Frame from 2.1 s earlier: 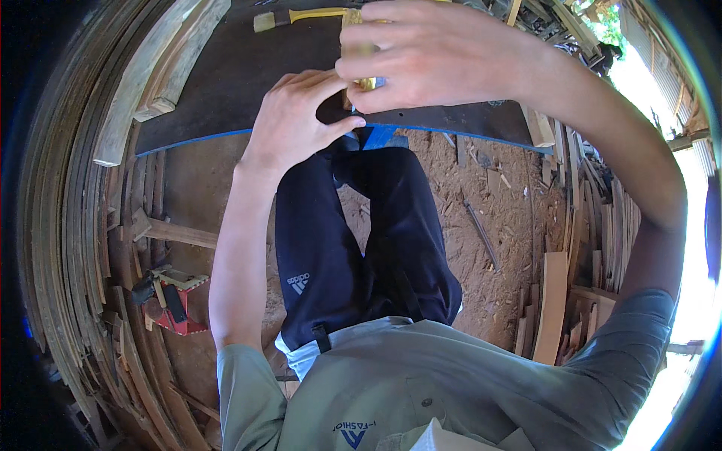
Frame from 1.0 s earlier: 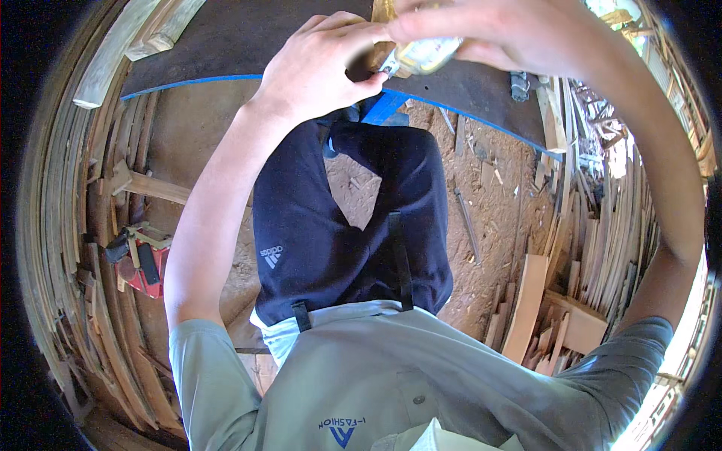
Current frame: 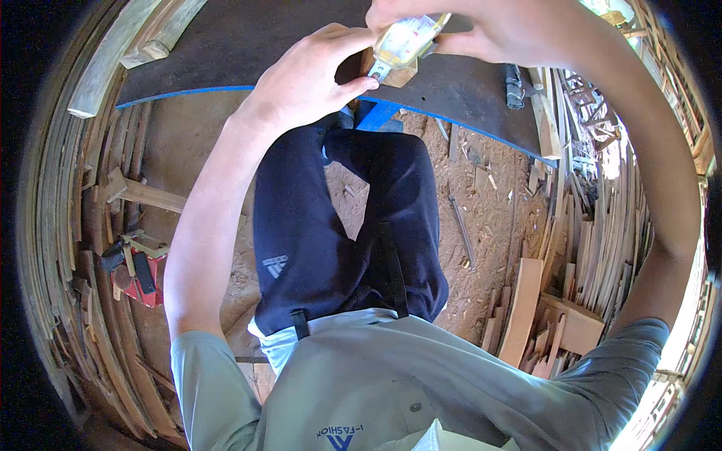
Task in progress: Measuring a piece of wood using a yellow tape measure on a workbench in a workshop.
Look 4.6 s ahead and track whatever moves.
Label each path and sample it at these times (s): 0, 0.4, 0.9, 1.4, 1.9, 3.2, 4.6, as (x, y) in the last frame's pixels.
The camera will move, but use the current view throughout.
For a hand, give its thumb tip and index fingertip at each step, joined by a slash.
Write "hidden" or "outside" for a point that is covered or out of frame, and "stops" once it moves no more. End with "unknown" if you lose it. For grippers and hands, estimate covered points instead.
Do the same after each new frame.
yellow tape measure: (407, 37) (407, 56) (440, 81) (460, 80) (444, 70) (444, 131) (456, 144)
left hand: (369, 81)/(380, 43) (371, 83)/(376, 49) (372, 88)/(381, 48) (377, 77)/(393, 49) (378, 78)/(384, 51) (349, 89)/(354, 70) (379, 81)/(384, 43)
right hand: (424, 48)/(384, 29) (423, 68)/(390, 37) (464, 55)/(445, 46) (471, 71)/(429, 63) (463, 59)/(416, 54) (436, 139)/(450, 109) (432, 148)/(465, 121)

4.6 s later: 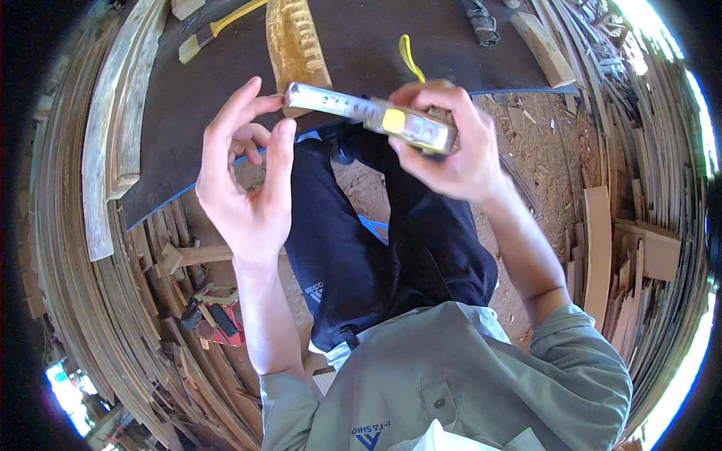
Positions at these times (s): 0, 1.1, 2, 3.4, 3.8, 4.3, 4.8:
yellow tape measure: (417, 129) (444, 175) (448, 77) outside (354, 56) (346, 44) (341, 38)
notched wooden block: (297, 52) (297, 52) (219, 30) (212, 30) (210, 71) (216, 93) (218, 96)
left hand: (285, 121)/(261, 86) (309, 148)/(289, 134) outside outside (105, 82)/(132, 42) (121, 129)/(140, 94) (126, 133)/(142, 98)
right hand: (397, 143)/(411, 100) (433, 178)/(450, 134) (430, 100)/(453, 40) (276, 31)/outside (337, 74)/(335, 31) (332, 66)/(327, 37) (326, 62)/(329, 16)

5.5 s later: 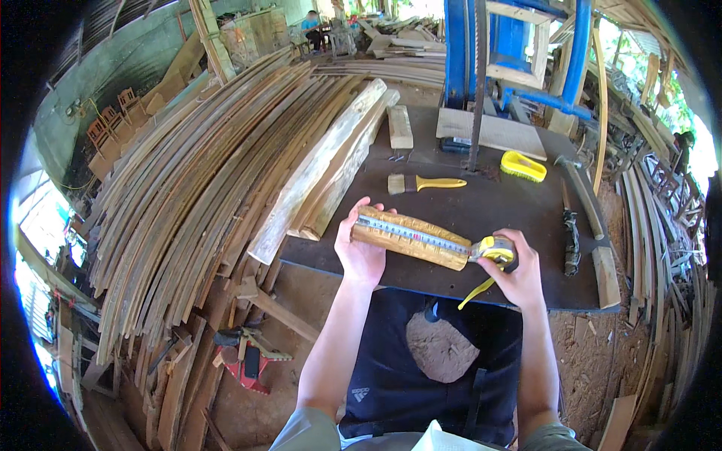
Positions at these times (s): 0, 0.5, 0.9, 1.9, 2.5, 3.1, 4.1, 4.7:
yellow tape measure: (495, 250) (495, 248) (497, 243) hidden (498, 242) (499, 244) (498, 242) (521, 229)
notched wooden block: (412, 238) (412, 236) (411, 235) (412, 235) (410, 238) (412, 238) (414, 236) (432, 226)
left hand: (351, 211)/(368, 198) (352, 209)/(370, 197) (352, 209)/(371, 196) (355, 210)/(372, 198) (355, 211)/(373, 199) (354, 212)/(373, 199) (353, 211)/(371, 200) (366, 208)/(369, 177)

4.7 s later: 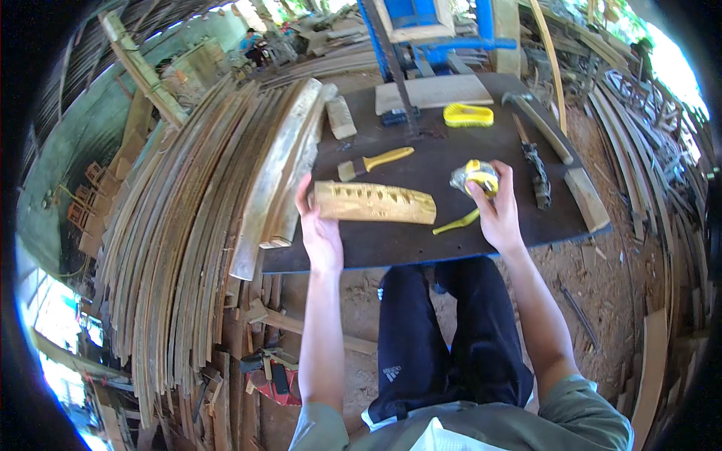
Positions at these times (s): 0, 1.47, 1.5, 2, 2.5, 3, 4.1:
yellow tape measure: (477, 179) (460, 190) (459, 190) (454, 192) (464, 183) (459, 185) (475, 181)
notched wooden block: (375, 203) (410, 181) (407, 182) (380, 200) (398, 203) stops
left hand: (316, 205)/(313, 176) (389, 133)/(378, 121) (376, 135)/(368, 123) (315, 187)/(329, 183) (327, 189)/(337, 188) (326, 192)/(334, 190) (343, 197)/(350, 191)
right hand: (471, 184)/(488, 166) (452, 198)/(465, 176) (452, 197)/(464, 175) (448, 204)/(452, 179) (463, 192)/(465, 164) (456, 196)/(463, 157) (472, 196)/(480, 156)

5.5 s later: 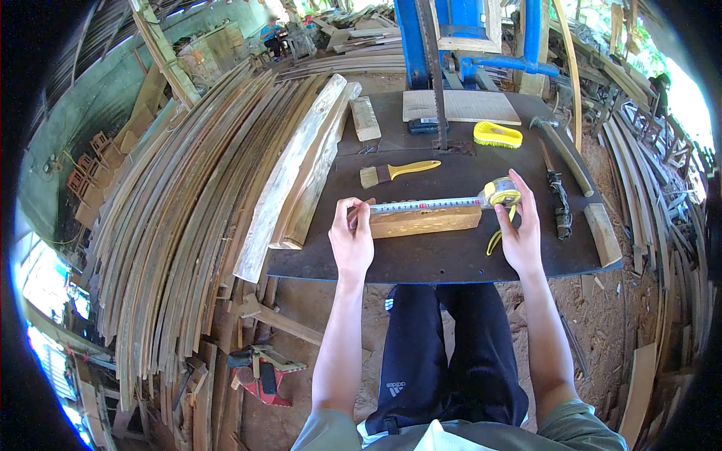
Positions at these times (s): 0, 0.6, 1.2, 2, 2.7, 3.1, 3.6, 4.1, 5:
left hand: (364, 205)/(360, 206) (365, 204)/(363, 203) (368, 204)/(366, 204) (346, 223)/(346, 209) (347, 226)/(348, 208) (355, 231)/(356, 212) (360, 230)/(362, 214) stops
right hand: (500, 207)/(511, 174) (500, 207)/(513, 174) (500, 210)/(512, 177) (501, 209)/(512, 176) (499, 213)/(505, 179) (499, 214)/(510, 184) (495, 216)/(513, 181) stops

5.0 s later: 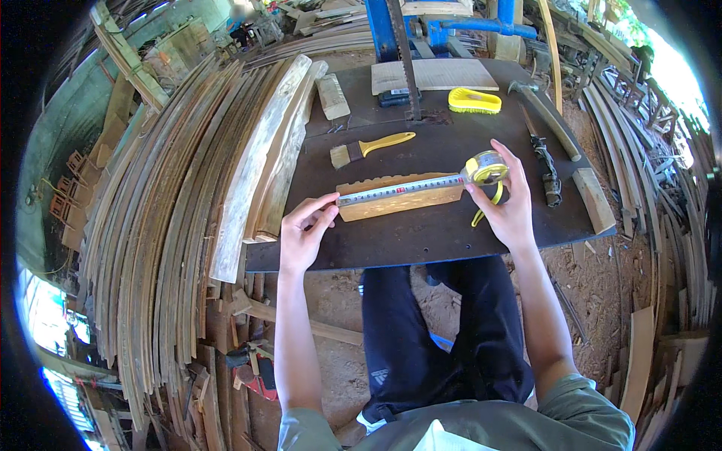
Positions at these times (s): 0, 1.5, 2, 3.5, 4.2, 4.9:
left hand: (335, 212)/(336, 195) (312, 191)/(327, 187) (314, 185)/(331, 184) (331, 216)/(330, 194) stops
right hand: (473, 188)/(494, 143) (457, 177)/(483, 136) (460, 180)/(489, 138) (472, 186)/(493, 145) (469, 189)/(494, 144) (469, 192)/(493, 147)

